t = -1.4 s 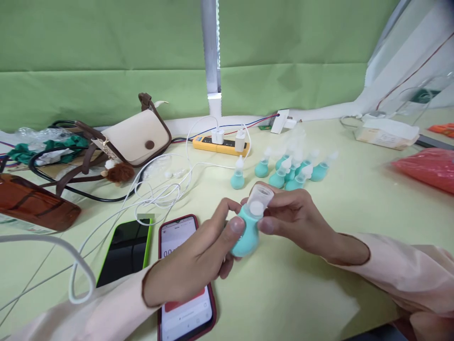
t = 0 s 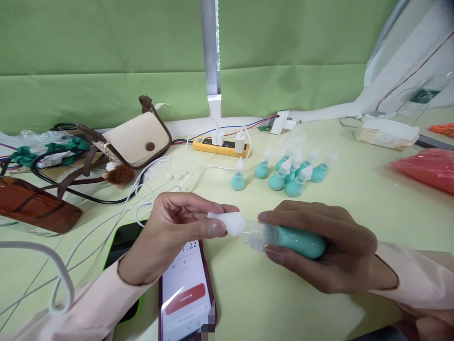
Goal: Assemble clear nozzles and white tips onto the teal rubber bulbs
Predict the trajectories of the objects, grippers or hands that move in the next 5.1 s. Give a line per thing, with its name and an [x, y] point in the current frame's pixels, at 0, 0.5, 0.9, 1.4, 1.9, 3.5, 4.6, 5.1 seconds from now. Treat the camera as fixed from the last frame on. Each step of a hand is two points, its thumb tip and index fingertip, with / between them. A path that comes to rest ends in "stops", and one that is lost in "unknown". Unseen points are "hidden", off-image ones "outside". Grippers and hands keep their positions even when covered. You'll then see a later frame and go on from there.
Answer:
teal rubber bulb with clear nozzle: [294, 241] [293, 249] [298, 251] [293, 252] [304, 260] [295, 253] [288, 253] [285, 266]
white cone tip: [231, 224] [232, 229] [234, 245] [235, 244] [233, 257] [235, 252] hidden [240, 261]
small white valve cap: [258, 245] [259, 254] [261, 261] [264, 260] hidden hidden hidden [261, 275]
left hand: [227, 225]/[224, 214] [230, 237]/[225, 224] [239, 263]/[244, 238] [239, 261]/[253, 232] [235, 277]/[250, 255] [239, 263]/[245, 251] unknown
right hand: [268, 248]/[257, 226] [267, 244]/[262, 231] [269, 265]/[263, 244] [269, 258]/[254, 260] [284, 256]/[275, 251] [274, 262]/[264, 244] [266, 283]/[253, 258] [282, 281]/[255, 269]

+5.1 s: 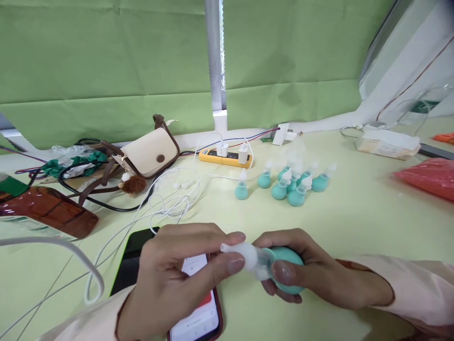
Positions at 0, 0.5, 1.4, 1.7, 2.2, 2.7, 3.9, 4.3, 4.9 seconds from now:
teal rubber bulb with clear nozzle: [284, 267] [288, 279] [211, 210] stops
teal rubber bulb: [241, 191] [241, 191] [241, 191] [241, 191] [236, 195] [224, 226] [185, 272] [204, 277] [211, 297]
white cone tip: [243, 254] [243, 271] [205, 197] [210, 197] stops
white cone tip: [243, 175] [243, 175] [243, 175] [243, 175] [240, 181] [242, 212] hidden [245, 270] [267, 285]
clear plastic nozzle: [242, 183] [242, 183] [242, 183] [242, 183] [238, 188] [232, 220] [212, 265] [233, 275] [246, 294]
small white valve cap: [262, 273] [267, 291] hidden hidden hidden hidden hidden hidden hidden
left hand: [246, 256]/[262, 253] [244, 272]/[258, 272] [207, 191]/[206, 193] [209, 197]/[210, 191] [205, 194]/[208, 189] [188, 188]/[194, 183] [242, 284]/[243, 257] [254, 297]/[235, 273] [259, 330]/[250, 294]
right hand: [278, 275]/[257, 270] [282, 288]/[265, 286] [246, 209]/[245, 207] [252, 198]/[245, 174] [248, 189]/[240, 183] [246, 213]/[240, 201] [261, 276]/[238, 240] [263, 314]/[240, 258] [288, 329]/[260, 277]

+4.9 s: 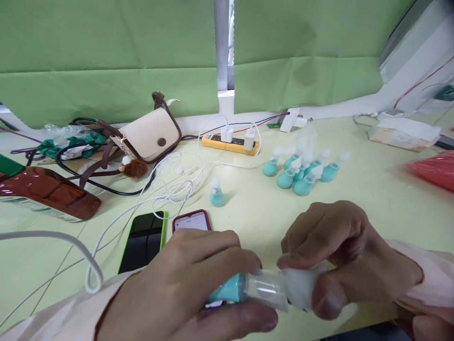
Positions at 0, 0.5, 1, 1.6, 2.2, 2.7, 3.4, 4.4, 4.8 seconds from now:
teal rubber bulb: [226, 288] [208, 255] [217, 245] [225, 258] [264, 290] [276, 318] [255, 288] [237, 299] [225, 257]
white cone tip: [302, 287] [254, 210] hidden hidden hidden [260, 214] stops
clear plastic nozzle: [266, 288] [246, 243] [240, 206] [248, 220] [255, 238] [265, 258] [259, 245] [243, 237] [239, 213]
small white valve cap: hidden hidden [246, 213] [255, 227] [267, 244] [275, 266] [272, 256] [285, 253] hidden
left hand: [274, 320]/[263, 283] [247, 255]/[252, 248] [238, 210]/[239, 212] [246, 215]/[247, 225] [249, 249]/[261, 235] [263, 273]/[273, 256] [268, 252]/[264, 244] [241, 235]/[247, 240] [242, 220]/[245, 223]
right hand: [304, 319]/[284, 272] [253, 215]/[256, 217] [251, 210]/[247, 203] [260, 235]/[259, 235] [282, 252]/[276, 268] [294, 276]/[289, 301] [338, 300]/[281, 290] [311, 258]/[293, 263] [280, 215]/[280, 220]

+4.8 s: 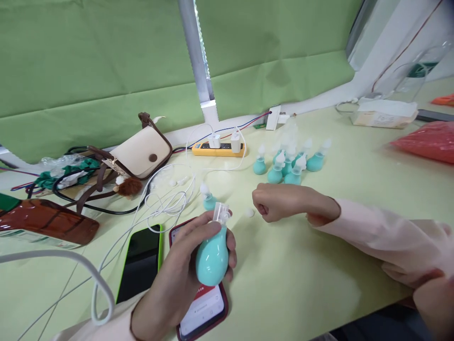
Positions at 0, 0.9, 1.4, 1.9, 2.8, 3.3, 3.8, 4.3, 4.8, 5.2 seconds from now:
teal rubber bulb with clear nozzle: [209, 203] [209, 203] [209, 203] [209, 203] [208, 201] [251, 233] [253, 235] [256, 220] [253, 219] [251, 226]
teal rubber bulb: [212, 259] [233, 263] [240, 272] [235, 241] [231, 235] stops
white cone tip: [204, 189] [204, 189] [204, 189] [204, 189] [201, 188] [212, 234] [206, 236] [188, 211] [211, 215] hidden
clear plastic nozzle: [221, 214] [261, 250] [260, 257] [261, 193] hidden hidden hidden hidden hidden hidden
small white valve cap: hidden hidden hidden hidden hidden [232, 243] [234, 236] [236, 229] [232, 226] [229, 220]
left hand: [225, 220]/[230, 223] [262, 267]/[256, 264] [271, 292]/[263, 296] [250, 248]/[248, 238] [210, 194]/[210, 186] [245, 255]/[226, 231] [238, 237]/[210, 252] [211, 205]/[202, 218] [218, 218]/[220, 207] [223, 226]/[229, 227]
right hand: [273, 211]/[272, 216] [237, 255]/[272, 252] [241, 241]/[278, 246] [257, 197]/[274, 193] [247, 194]/[247, 187] [237, 250]/[223, 225] [234, 248]/[228, 234] [239, 232]/[232, 229] [234, 230]/[231, 226] [232, 233]/[232, 223]

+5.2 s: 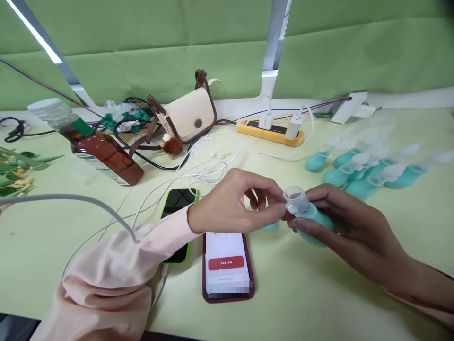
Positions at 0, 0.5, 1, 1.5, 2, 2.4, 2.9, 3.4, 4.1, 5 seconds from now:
teal rubber bulb with clear nozzle: [314, 223] [309, 227] [310, 236] [300, 232] [299, 230] [298, 230] [300, 232] [325, 253] [315, 239] [337, 246]
small white valve cap: [291, 207] [292, 202] [289, 195] [288, 195] [292, 193] [291, 193] [291, 196] [301, 201] [322, 211] [331, 232]
left hand: [286, 211]/[290, 215] [297, 209]/[294, 209] [285, 199]/[286, 198] [284, 200]/[289, 200] [286, 198]/[289, 202] [283, 203]/[283, 198] [284, 201]/[289, 201] unknown
right hand: [290, 222]/[292, 211] [294, 219]/[297, 214] [294, 202]/[276, 204] [288, 212]/[294, 213] [288, 210]/[298, 212] [290, 206]/[298, 212] [287, 208]/[299, 214] [324, 233]/[319, 235] [330, 236]/[332, 222] [351, 247]/[338, 251]

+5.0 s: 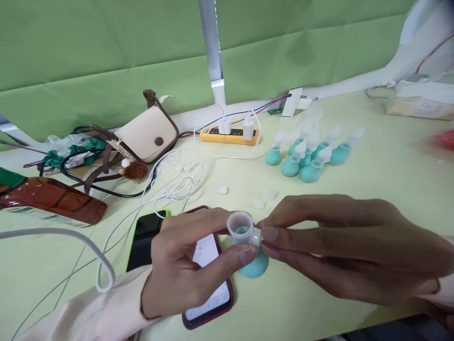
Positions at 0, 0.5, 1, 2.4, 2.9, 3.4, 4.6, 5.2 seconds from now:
teal rubber bulb with clear nozzle: [250, 254] [248, 245] [251, 251] hidden [248, 259] [248, 258] [236, 233] [223, 198]
small white valve cap: [256, 237] [259, 243] [266, 254] [262, 254] [267, 257] [268, 254] [270, 215] [260, 191]
left hand: [263, 251]/[267, 228] [257, 251]/[264, 236] [254, 264]/[265, 246] unknown
right hand: [274, 245]/[258, 256] [276, 248]/[263, 251] [283, 247]/[277, 255] [276, 255]/[270, 260] [280, 252]/[279, 263] [272, 241]/[276, 257] [280, 207]/[281, 223] [260, 192]/[258, 198]

